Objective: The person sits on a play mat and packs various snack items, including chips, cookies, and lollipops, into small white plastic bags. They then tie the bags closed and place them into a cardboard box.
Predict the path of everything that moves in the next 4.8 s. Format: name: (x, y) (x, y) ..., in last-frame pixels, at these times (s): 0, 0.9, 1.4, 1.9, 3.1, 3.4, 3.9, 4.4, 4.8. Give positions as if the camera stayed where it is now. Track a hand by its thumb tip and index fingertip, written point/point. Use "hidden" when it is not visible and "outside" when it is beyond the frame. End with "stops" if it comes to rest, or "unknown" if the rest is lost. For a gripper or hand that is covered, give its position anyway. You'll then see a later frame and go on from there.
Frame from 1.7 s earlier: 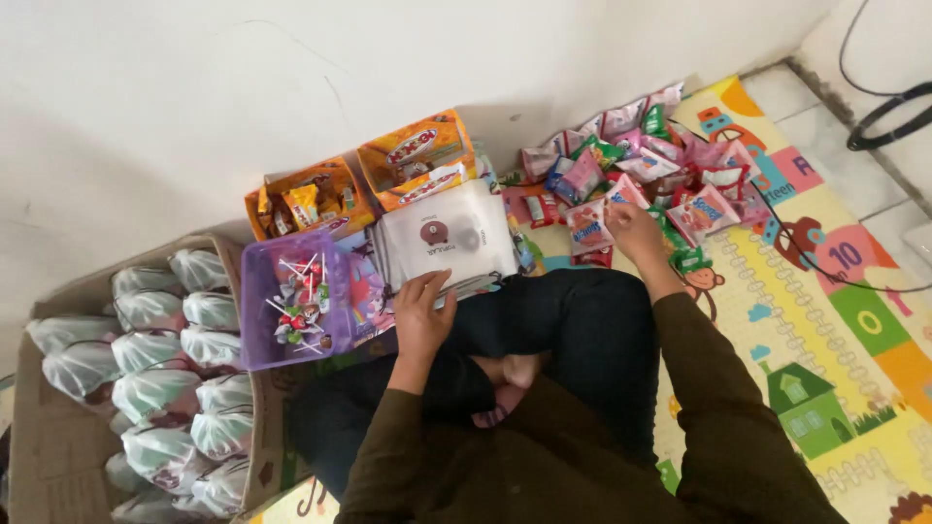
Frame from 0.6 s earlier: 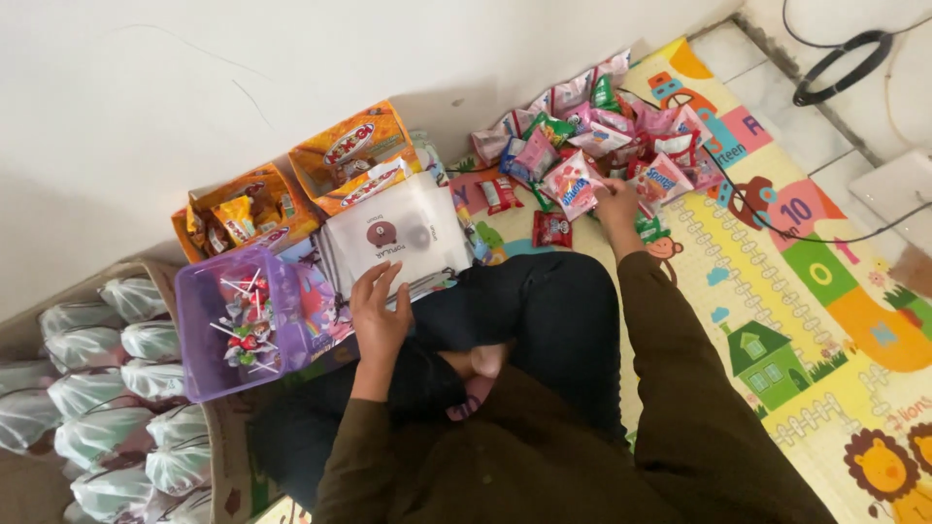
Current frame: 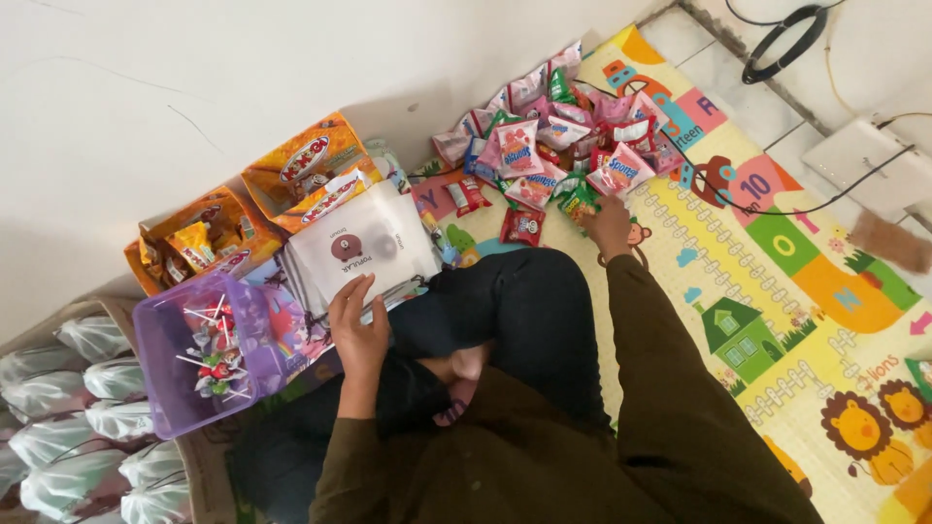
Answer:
green Rosta snack packet: (578, 202) (406, 308) (393, 326) (397, 338) (408, 339) (408, 344) (431, 333) (431, 318) (430, 306)
left hand: (378, 297)/(374, 277) (362, 314)/(360, 306) (337, 338)/(350, 333) (349, 353)/(353, 345) (368, 355)/(356, 339) (361, 348)/(355, 337) (387, 333)/(381, 322) stops
right hand: (583, 217)/(595, 203) (422, 319)/(428, 270) (426, 295)/(435, 297) (433, 333)/(437, 324) (433, 335)/(439, 308) (441, 341)/(444, 328) (462, 332)/(466, 321) (460, 317)/(464, 310) (451, 305)/(464, 300)

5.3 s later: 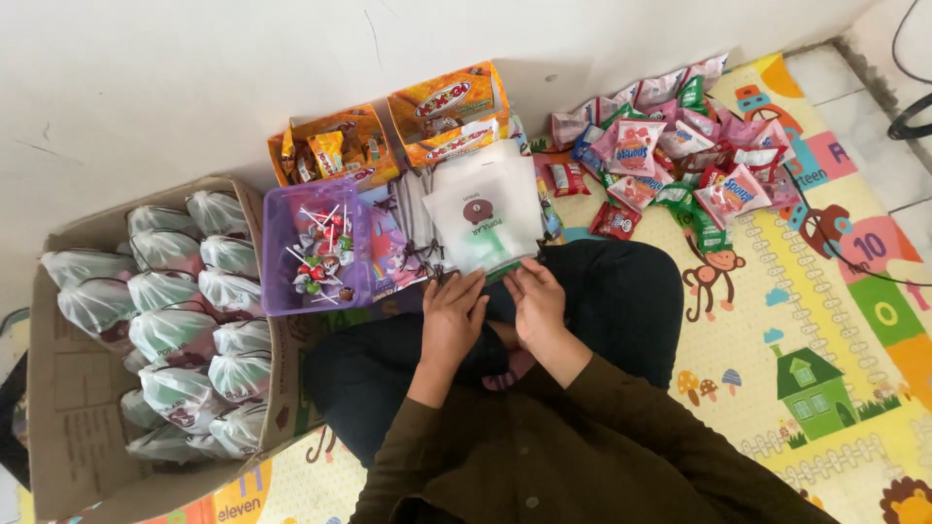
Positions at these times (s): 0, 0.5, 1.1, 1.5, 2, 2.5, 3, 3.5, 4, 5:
green Rosta snack packet: (492, 247) (482, 235) (476, 204) (475, 194) (465, 192) (468, 182) stops
brown cookie packet: hidden hidden hidden hidden hidden hidden hidden (713, 153) (614, 191) (470, 263)
white drawstring bag with bear print: (484, 217) (475, 215) (470, 215) (471, 212) (462, 206) (468, 199) stops
left hand: (488, 299)/(486, 279) (469, 278)/(437, 261) (462, 280)/(441, 247) (471, 279)/(446, 249) (451, 269)/(456, 246) (503, 256)/(466, 213) (504, 232)/(475, 190) (516, 229)/(496, 188) (520, 245)/(517, 221) (417, 247)/(452, 237)
right hand: (517, 268)/(522, 261) (503, 273)/(506, 252) (481, 259)/(481, 237) (474, 246)/(474, 225) (464, 239)/(463, 226) (656, 199)/(648, 184) (696, 168)/(701, 150) (692, 176)/(692, 180) (629, 191)/(643, 180) (496, 273)/(485, 272)

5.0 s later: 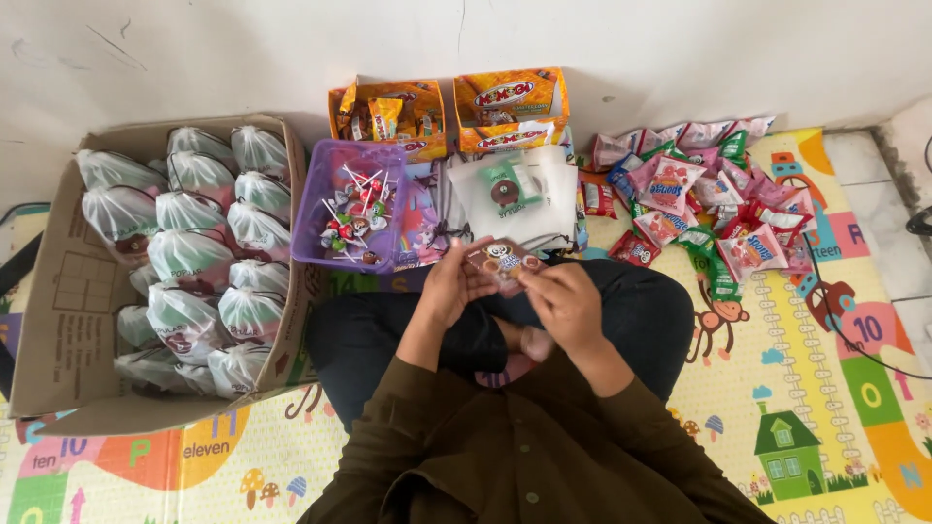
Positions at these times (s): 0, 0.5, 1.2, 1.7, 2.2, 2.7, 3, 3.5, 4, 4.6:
green Rosta snack packet: (511, 186) (511, 186) (511, 186) (511, 186) (515, 185) (511, 186) (506, 186) (509, 195) (532, 202) (539, 204)
brown cookie packet: (502, 265) (511, 276) (517, 301) (539, 297) (537, 267) (513, 224) (504, 209) (494, 226) stops
white drawstring bag with bear print: (508, 201) (508, 201) (508, 201) (511, 203) (511, 201) (512, 202) (511, 208) (508, 230) (515, 237) (522, 239)
left hand: (454, 238)/(487, 237) (474, 263)/(483, 248) (504, 276)/(497, 273) (504, 269)/(502, 263) (507, 257)/(510, 246) (513, 256)/(520, 245) (503, 260)/(489, 238) (473, 222)/(473, 215) (497, 231)/(486, 222) (508, 236)/(499, 228)
right hand: (528, 280)/(519, 276) (536, 285)/(548, 271) (532, 310)/(536, 291) (559, 314)/(565, 295) (551, 281)/(559, 265) (530, 249)/(541, 239) (525, 231)/(536, 220) (531, 245)/(540, 228) (522, 262)/(534, 257) (514, 276)/(514, 271)

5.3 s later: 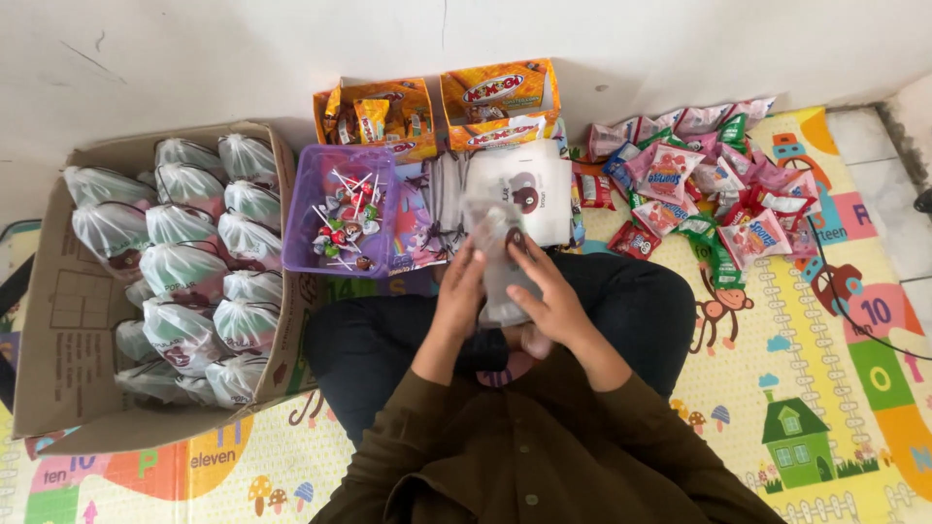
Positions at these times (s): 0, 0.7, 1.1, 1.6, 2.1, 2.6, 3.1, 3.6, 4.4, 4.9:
green Rosta snack packet: (492, 233) (472, 190) stops
brown cookie packet: (497, 201) (509, 182) (515, 188) stops
yellow Momogi snack packet: (370, 119) (370, 119) (370, 119) (371, 112) (369, 89) (499, 268) (495, 283) (505, 292) (517, 296) (522, 277)
white drawstring bag with bear print: (499, 259) (493, 196) (503, 204) stops
left hand: (473, 255)/(468, 234) (531, 244)/(513, 202) (440, 141)/(440, 131) (363, 125)/(357, 90) (363, 101)/(358, 90) (474, 264)/(466, 259) (466, 258)/(469, 265) (474, 271)/(475, 280) (482, 273)/(482, 259) (486, 260)/(491, 250)
right hand: (509, 287)/(510, 244) (520, 216)/(510, 210) (565, 245)/(578, 215) (566, 253)/(579, 215) (556, 260)/(566, 222) (514, 280)/(518, 257) (515, 292)/(521, 291) (529, 296)/(533, 295) (536, 309)/(541, 316) (532, 287)/(535, 290)

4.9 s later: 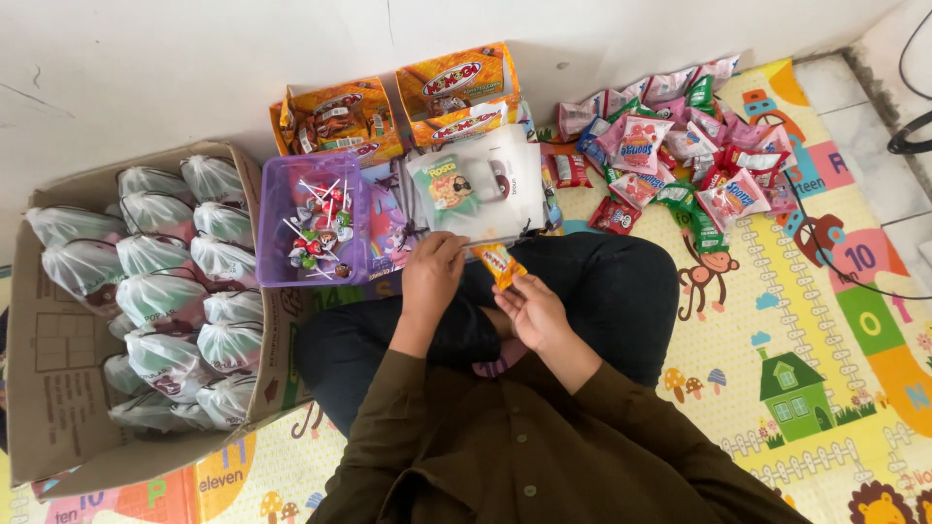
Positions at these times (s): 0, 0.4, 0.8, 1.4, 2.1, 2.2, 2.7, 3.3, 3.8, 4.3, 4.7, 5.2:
yellow Momogi snack packet: (501, 266) (493, 238) (490, 219) (462, 205) (454, 199) (454, 194) (481, 172) stops
brown lollipop with white stick: hidden hidden hidden hidden hidden hidden hidden hidden hidden (450, 264) (462, 284) (468, 289)
left hand: (462, 254)/(466, 243) (469, 261)/(473, 253) (475, 263)/(480, 258) (480, 257)/(486, 253) (481, 254)/(485, 249) (478, 253)/(484, 248) (444, 240)/(452, 231) (298, 221)/(305, 214) (333, 227)/(328, 219) (442, 277)/(447, 255) (451, 291)/(447, 270) (458, 282)/(459, 264)
right hand: (514, 274)/(517, 277) (505, 258)/(507, 261) (503, 247)/(512, 250) (476, 237)/(476, 234) (471, 239)/(479, 239) (469, 237)/(477, 237) (462, 263)/(457, 249) (500, 262)/(493, 251) (510, 259)/(501, 248) (483, 269)/(478, 243) (488, 286)/(482, 287) (496, 308)/(488, 297)

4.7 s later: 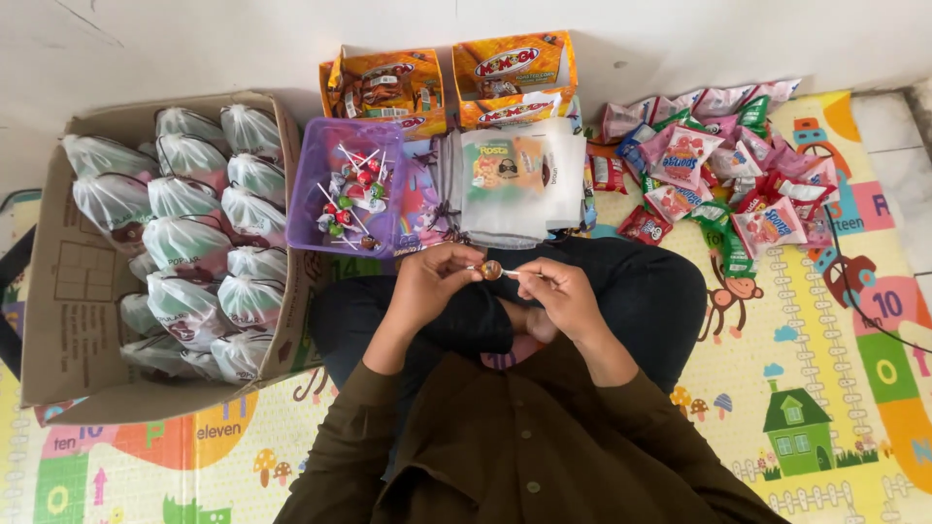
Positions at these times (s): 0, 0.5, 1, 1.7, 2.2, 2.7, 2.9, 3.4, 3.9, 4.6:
green Rosta snack packet: (491, 166) (491, 166) (491, 166) (490, 172) (488, 177) (484, 175) (486, 173) (514, 181) (490, 255) hidden
brown lollipop with white stick: (494, 271) (496, 277) (514, 257) (518, 206) hidden hidden hidden hidden hidden hidden
white drawstring bag with bear print: (508, 186) (508, 186) (508, 186) (509, 181) (510, 188) (507, 188) (509, 193) (525, 191) (530, 242) (527, 257)
left hand: (482, 277)/(481, 255) (487, 269)/(492, 251) (490, 264)/(496, 241) (510, 261)/(517, 236) (519, 265)/(528, 242) (514, 266)/(527, 246) (482, 233)/(487, 198) (477, 196)/(499, 163) (519, 269)/(493, 217) (467, 237)/(473, 242)
right hand: (520, 277)/(514, 277) (521, 300)/(514, 288) (527, 282)/(519, 272) (519, 226)/(518, 228) (518, 209)/(518, 202) (504, 179)/(506, 166) (510, 207)/(513, 190) (574, 238)/(587, 216) (534, 260)/(549, 253) (568, 249)/(572, 260)

